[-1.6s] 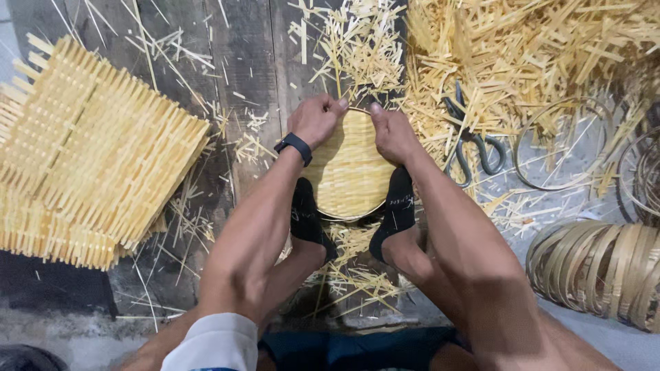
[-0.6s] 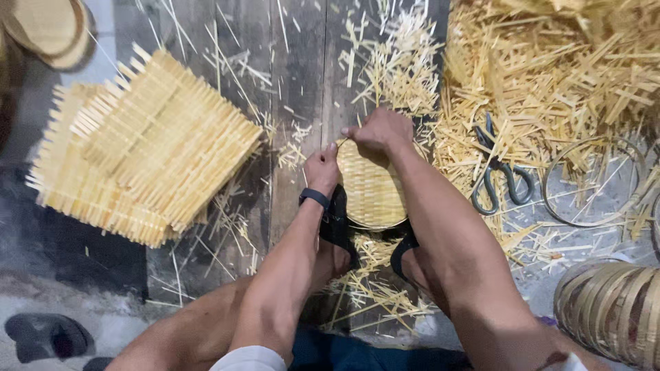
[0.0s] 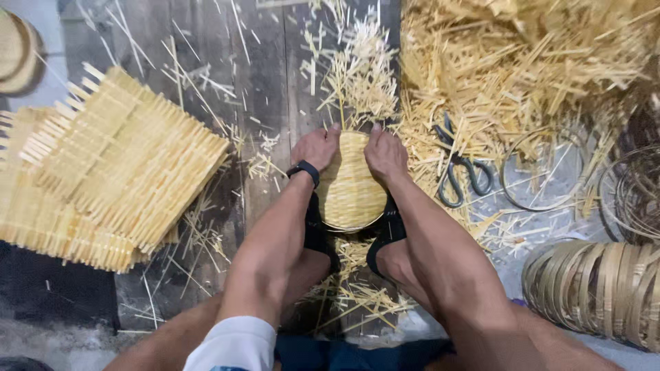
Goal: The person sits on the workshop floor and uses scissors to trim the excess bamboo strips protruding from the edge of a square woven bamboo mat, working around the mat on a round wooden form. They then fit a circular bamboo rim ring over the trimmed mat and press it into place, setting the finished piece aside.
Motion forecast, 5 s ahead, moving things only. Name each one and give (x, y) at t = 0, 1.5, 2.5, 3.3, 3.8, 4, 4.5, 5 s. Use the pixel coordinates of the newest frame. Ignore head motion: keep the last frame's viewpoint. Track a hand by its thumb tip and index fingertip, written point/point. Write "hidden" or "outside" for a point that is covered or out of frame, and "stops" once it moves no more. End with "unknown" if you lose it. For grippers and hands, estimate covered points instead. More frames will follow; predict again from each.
black metal scissors: (457, 160) (489, 195) (420, 177) (406, 172) (425, 176) (413, 171) (428, 173) (418, 167)
round woven bamboo tray with rim: (352, 182) (360, 179) (372, 193) (361, 192) stops
round wooden form with handle: hidden (364, 179) (376, 193) (366, 196) stops
left hand: (335, 127)/(327, 141) (375, 205)/(373, 173) (382, 214)/(366, 160) (362, 227)/(381, 169) (369, 217)/(368, 164) (364, 220)/(373, 166) (379, 214)/(362, 166) (378, 223)/(372, 183)
right hand: (374, 126)/(374, 145) (440, 208)/(440, 211) (433, 190)/(454, 181) (428, 184)/(439, 175) (433, 184)/(448, 172) (425, 185)/(444, 170) (436, 180)/(442, 169) (444, 171)/(447, 167)

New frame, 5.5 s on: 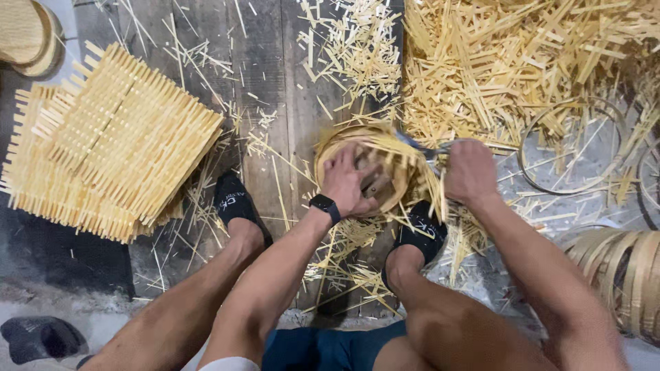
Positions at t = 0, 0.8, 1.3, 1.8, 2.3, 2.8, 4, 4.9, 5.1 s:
black metal scissors: (428, 153) (413, 143) (410, 139) (421, 142) (424, 141) (473, 136) stops
round woven bamboo tray with rim: (363, 167) (363, 163) (360, 163) (356, 164) (354, 169) (357, 178) (370, 159) (366, 147) (369, 152)
round wooden form with handle: (365, 172) (365, 165) (363, 165) (358, 166) (357, 172) (357, 180) (367, 187) (364, 168) (374, 175)
left hand: (372, 205)/(376, 166) (383, 195)/(376, 141) (370, 182)/(371, 137) (361, 188)/(375, 148) (353, 194)/(381, 164) (351, 145)/(343, 135) (367, 165)/(365, 149) (342, 158)/(338, 140) (351, 165)/(349, 143)
right hand: (452, 164)/(459, 154) (442, 158)/(452, 141) (436, 154)/(446, 138) (440, 150)/(451, 140) (445, 153)/(455, 144) (428, 167)/(439, 154) (386, 167)/(381, 147) (397, 156)/(394, 129) (399, 160)/(392, 134)

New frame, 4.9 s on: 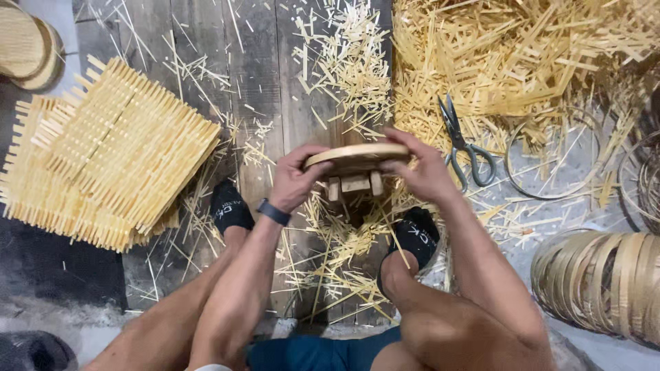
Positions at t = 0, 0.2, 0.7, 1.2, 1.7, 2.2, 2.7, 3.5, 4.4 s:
round woven bamboo tray with rim: (357, 154) (361, 159) (360, 154) (355, 151) (357, 148) (349, 169) (350, 168) (359, 171) (335, 177)
round wooden form with handle: (356, 174) (366, 180) (363, 176) (351, 174) (353, 161) hidden hidden hidden (342, 159)
left hand: (334, 164)/(331, 147) (343, 171)/(340, 149) (338, 163)/(333, 148) (344, 161)/(348, 143) (351, 160)/(342, 121) (344, 154)/(333, 129) (345, 151)/(319, 121) (358, 154)/(341, 124) (286, 145)/(303, 137)
right hand: (387, 163)/(383, 137) (389, 167)/(382, 141) (384, 165)/(399, 128) (368, 155)/(360, 139) (370, 179)/(388, 143) (353, 161)/(369, 135) (354, 159)/(373, 133) (359, 167)/(372, 130) (362, 202)/(371, 184)

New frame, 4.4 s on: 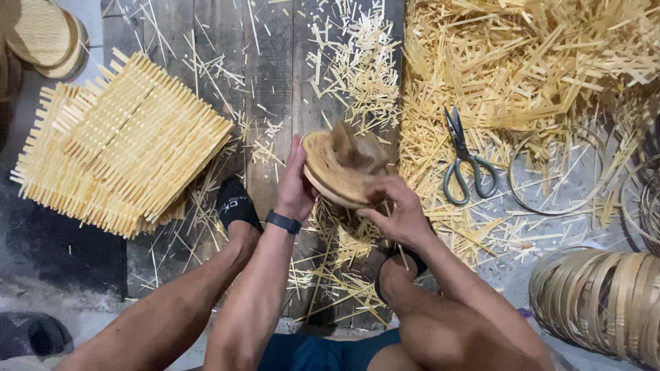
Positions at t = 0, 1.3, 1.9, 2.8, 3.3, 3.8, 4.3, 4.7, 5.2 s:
round woven bamboo tray with rim: (340, 179) (308, 147) hidden hidden hidden hidden outside outside hidden
round wooden form with handle: (348, 163) (436, 178) (352, 157) hidden hidden hidden hidden hidden hidden
square woven bamboo mat: (147, 134) (147, 134) (147, 134) (323, 145) (333, 159) (330, 168) (341, 169) stops
thin bamboo rim ring: (555, 170) (555, 170) (555, 170) (555, 170) (555, 170) (555, 170) (598, 169) (419, 189) (344, 155)
left hand: (295, 146)/(311, 139) (284, 170)/(284, 167) (316, 149)/(315, 149) (311, 199)/(320, 188) (290, 163)/(282, 159) (290, 178)/(279, 172) (313, 167)/(299, 147) (322, 155)/(343, 166) (250, 150)/(277, 162)
right hand: (365, 206)/(375, 188) (456, 188)/(450, 167) (393, 170)/(379, 168) (395, 167)/(393, 167) (373, 166)/(381, 167) (433, 169)/(440, 164) (533, 204)/(536, 198) (497, 116)/(511, 117) (446, 96)/(423, 115)

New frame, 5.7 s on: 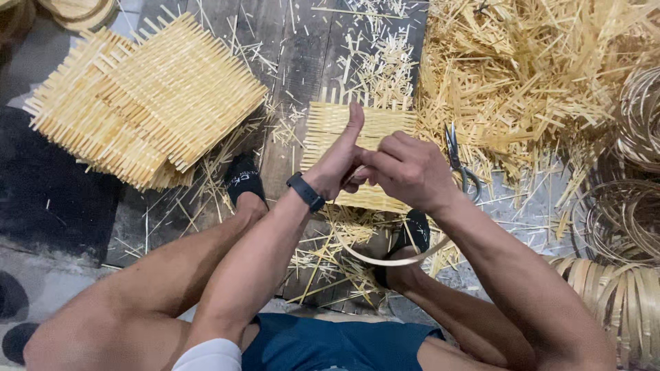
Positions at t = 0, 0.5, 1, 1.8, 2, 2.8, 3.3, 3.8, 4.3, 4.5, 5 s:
square woven bamboo mat: (359, 153) (359, 153) (359, 153) (359, 153) (359, 153) (359, 153) (360, 153) (369, 153) (360, 164) stops
thin bamboo rim ring: (390, 214) (388, 149) (374, 150) (358, 163) (358, 162) (357, 165) (362, 165) (365, 162) (360, 163) (358, 166) (359, 161)
left hand: (349, 108)/(359, 169) (323, 114)/(335, 124) (320, 103)/(314, 125) (315, 157)/(311, 153) (317, 157)/(312, 153) (315, 159)/(311, 155) (357, 126)/(352, 116) (361, 118)/(360, 118) (361, 116)/(354, 123) (359, 119)/(348, 126) (329, 110)/(322, 105)
right hand: (364, 169)/(369, 158) (444, 113)/(431, 119) (452, 122)/(444, 147) (401, 158)/(404, 153) (400, 160)/(404, 156) (399, 162)/(403, 157) (346, 202)/(349, 162) (347, 181)/(349, 153) (378, 122)/(374, 130) (384, 125)/(381, 141) (341, 111)/(345, 121)

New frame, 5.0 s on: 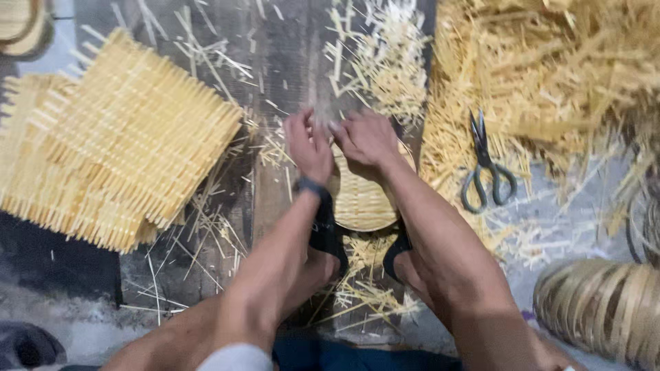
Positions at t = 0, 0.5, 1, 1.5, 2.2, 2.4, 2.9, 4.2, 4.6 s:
black metal scissors: (485, 163) (485, 163) (485, 163) (481, 166) (480, 216) (510, 206) (521, 150) (442, 177) (444, 172)
square woven bamboo mat: (366, 183) (361, 180) (374, 182) (369, 177) (367, 177) (368, 174) (372, 174) stops
left hand: (322, 126)/(314, 119) (316, 153)/(319, 155) (376, 166)/(368, 143) (375, 215)/(346, 175) (376, 205)/(365, 152) (391, 199)/(362, 150) (394, 198)/(364, 148) (398, 202)/(372, 151) (384, 213)/(383, 156)
right hand: (337, 126)/(345, 132) (316, 143)/(341, 135) (556, 203)/(569, 195) (473, 194)/(493, 178) (483, 236)/(488, 232) (516, 229)/(516, 224) (512, 164)/(518, 168) (448, 188)/(463, 181) (442, 184)/(463, 173)

